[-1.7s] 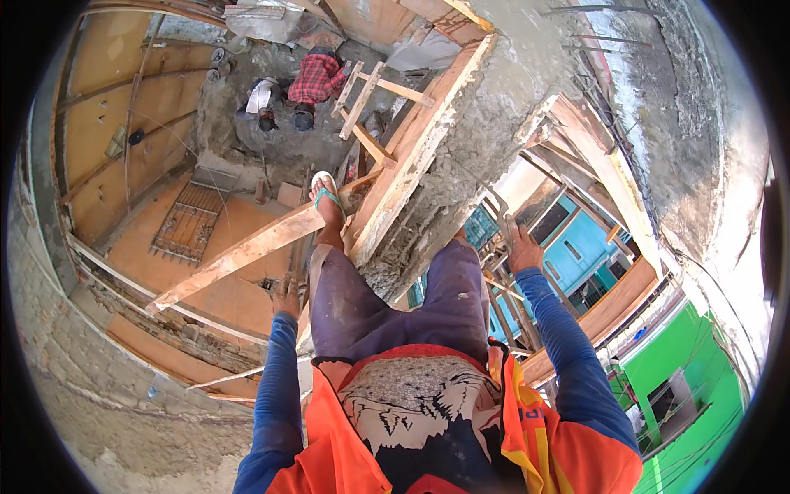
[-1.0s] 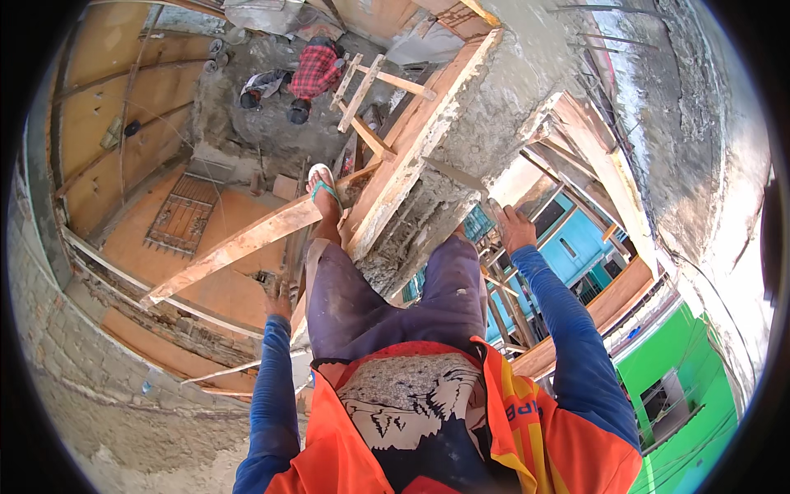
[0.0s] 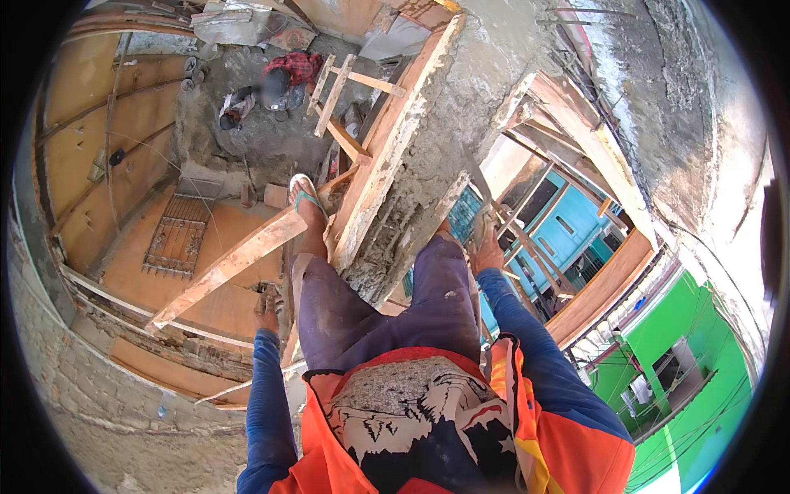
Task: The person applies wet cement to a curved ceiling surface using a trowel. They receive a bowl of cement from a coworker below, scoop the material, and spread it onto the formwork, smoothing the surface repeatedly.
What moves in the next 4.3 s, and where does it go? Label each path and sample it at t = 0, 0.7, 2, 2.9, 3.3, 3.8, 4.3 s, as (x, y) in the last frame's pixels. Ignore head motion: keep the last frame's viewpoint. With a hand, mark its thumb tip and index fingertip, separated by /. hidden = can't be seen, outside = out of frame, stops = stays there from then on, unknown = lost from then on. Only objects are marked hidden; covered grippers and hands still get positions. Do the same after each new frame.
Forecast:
metal trowel with wooden handle: (483, 198) (481, 124) hidden hidden hidden hidden (432, 181)
round cement bucket: hidden (272, 112) (272, 112) (248, 126) (239, 136) (265, 153) (306, 175)
left hand: (270, 297)/(274, 291) (268, 261)/(268, 256) (273, 159)/(264, 158) (250, 139)/(247, 125) (232, 154)/(232, 153) (248, 164)/(246, 162) (278, 209)/(270, 200)
right hand: (473, 245)/(489, 219) (474, 177)/(494, 152) (524, 165)/(542, 160) (546, 211)/(559, 205) (541, 212)/(551, 209) (543, 203)/(555, 202) (425, 195)/(434, 176)

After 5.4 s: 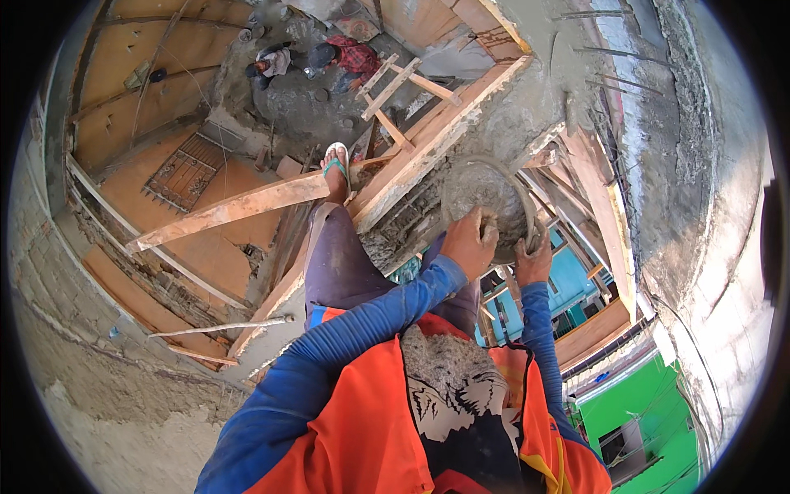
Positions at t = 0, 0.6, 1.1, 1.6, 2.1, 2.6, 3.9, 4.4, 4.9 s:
metal trowel with wooden handle: (531, 220) (491, 240) (462, 249) (499, 226) (419, 248) (433, 228) (421, 165) (460, 128) (560, 97)
round cement bucket: (486, 207) (462, 233) (444, 241) (483, 223) (428, 251) (446, 242) (330, 173) (235, 266) hidden
left hand: (491, 230)/(488, 215) (428, 230)/(433, 214) (402, 244)/(407, 231) (450, 222)/(455, 206) (377, 253)/(384, 244) (391, 224)/(401, 219) (312, 192)/(319, 177) (236, 277)/(234, 270) (282, 266)/(283, 265)
right hand: (520, 241)/(541, 222) (482, 261)/(500, 234) (453, 268)/(471, 237) (485, 243)/(509, 210) (410, 275)/(429, 239) (427, 257)/(446, 216) (417, 185)/(426, 135) (451, 139)/(464, 115) (547, 115)/(570, 114)

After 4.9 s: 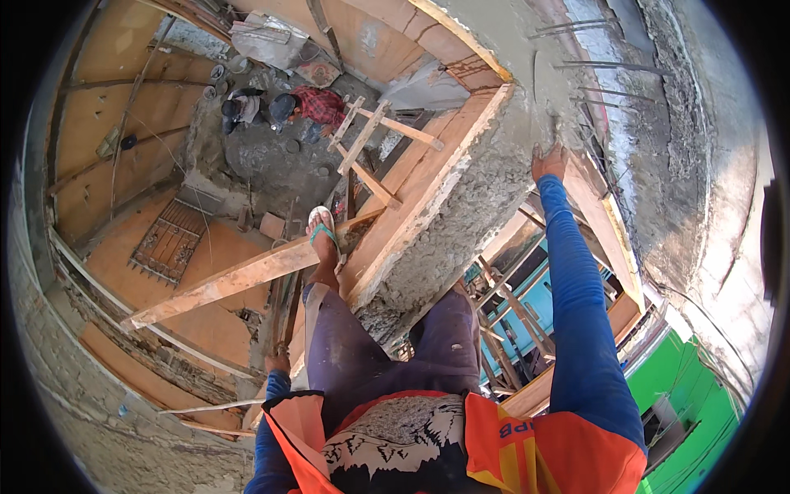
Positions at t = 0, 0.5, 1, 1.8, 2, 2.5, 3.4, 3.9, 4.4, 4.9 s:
metal trowel with wooden handle: (547, 123) (560, 129) (517, 227) (505, 232) (501, 224) (486, 225) (497, 217) (397, 252) (347, 289) (380, 314)
left hand: (282, 345)/(282, 343) (310, 254)/(309, 250) (393, 249)/(394, 227) (391, 249)/(388, 227) (373, 241)/(373, 219) (363, 229)/(364, 217) (381, 226)/(382, 210) (381, 222)/(382, 206) (392, 220)/(391, 202) (393, 218)/(392, 204)
right hand: (536, 146)/(559, 140) (551, 144)/(572, 132) (485, 252)/(500, 254) (472, 247)/(486, 256) (471, 240)/(487, 246) (465, 239)/(477, 246) (460, 237)/(473, 245) (365, 282)/(379, 280) (321, 309)/(325, 305) (352, 350)/(369, 347)

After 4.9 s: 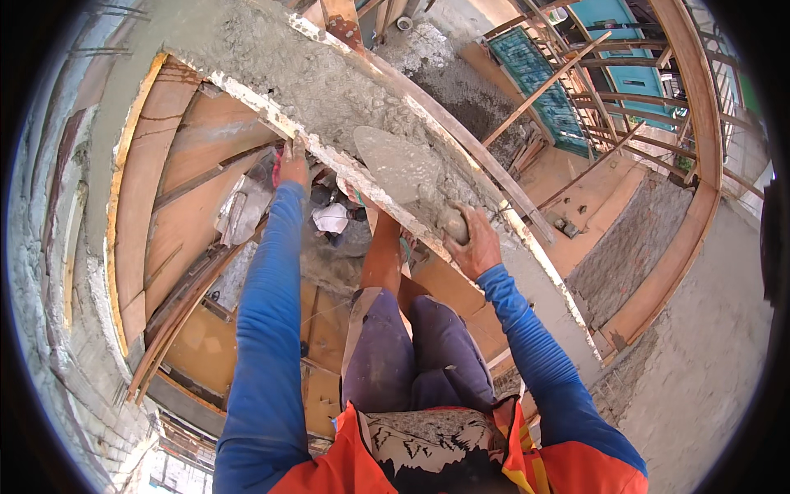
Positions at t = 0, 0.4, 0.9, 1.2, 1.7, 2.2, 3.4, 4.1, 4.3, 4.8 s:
metal trowel with wooden handle: (405, 177) (441, 156) (387, 103) (353, 101) (328, 54) (267, 19) (318, 67) (403, 168) (433, 199) (424, 199)
left hand: (296, 138)/(295, 135) (297, 136)/(294, 133) (307, 133)/(304, 131) (305, 139)/(301, 133) (313, 144)/(301, 136) (311, 145)/(302, 143) (309, 144)/(299, 140) (304, 139)/(302, 136) (308, 135)/(304, 129) (293, 138)/(290, 137)
right hand: (447, 234)/(456, 207) (505, 189)/(488, 174) (412, 164)/(419, 130) (399, 163)/(396, 130) (363, 112)/(364, 77) (319, 45)/(310, 22) (356, 95)/(381, 76) (413, 220)/(436, 202) (436, 258)/(457, 242) (425, 265)/(444, 248)

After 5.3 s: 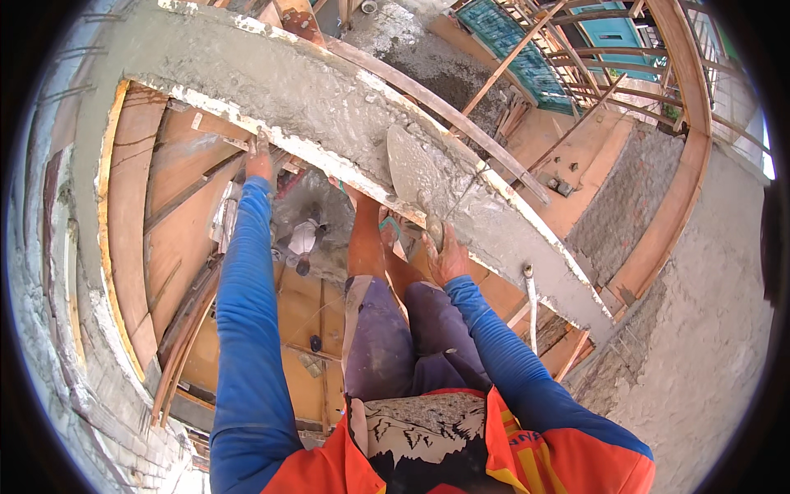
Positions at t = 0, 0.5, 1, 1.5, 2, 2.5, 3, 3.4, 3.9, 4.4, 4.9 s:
metal trowel with wooden handle: (417, 179) (340, 157) (327, 139) (289, 118) (221, 84) (177, 73) (122, 61) (118, 59) (150, 49) (184, 36) (205, 73)
left hand: (259, 135)/(259, 134) (271, 129)/(273, 126) (268, 140)/(268, 136) (264, 143)/(278, 137) (293, 147)/(299, 139) (303, 151)/(302, 145) (308, 145)/(304, 147) (326, 150)/(312, 152) (321, 153)/(307, 150) (301, 146)/(294, 140) (307, 143)/(311, 135)
right hand: (426, 241)/(447, 226) (360, 213)/(373, 195) (338, 205)/(355, 187) (300, 184)/(318, 159) (234, 117)/(237, 116) (185, 105)/(196, 89) (149, 59)/(157, 40) (143, 55)/(151, 37) (168, 77)/(185, 56) (206, 69)/(225, 47) (223, 113)/(238, 87)

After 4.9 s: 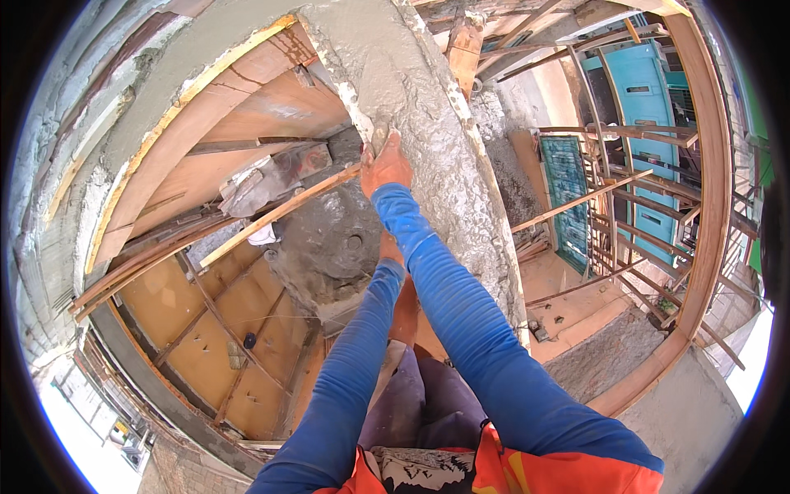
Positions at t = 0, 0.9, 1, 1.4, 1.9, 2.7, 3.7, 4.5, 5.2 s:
metal trowel with wooden handle: (381, 104) (451, 233) (426, 210) (459, 273) (466, 296) (480, 335) (453, 298) (407, 172) (379, 99)
left hand: (404, 221)/(407, 213) (386, 214)/(380, 202) (378, 212)/(371, 200) (379, 209)/(369, 193) (376, 191)/(377, 196) (357, 189)/(347, 182) (385, 201)/(381, 197) (394, 216)/(401, 212) (404, 218)/(398, 208)
right hand: (374, 159)/(399, 144) (416, 281)/(434, 265) (410, 273)/(427, 259) (427, 318)/(442, 307) (443, 335)/(450, 327) (450, 367)/(464, 360) (418, 335)/(424, 328) (449, 229)/(452, 199) (400, 155)/(413, 129)

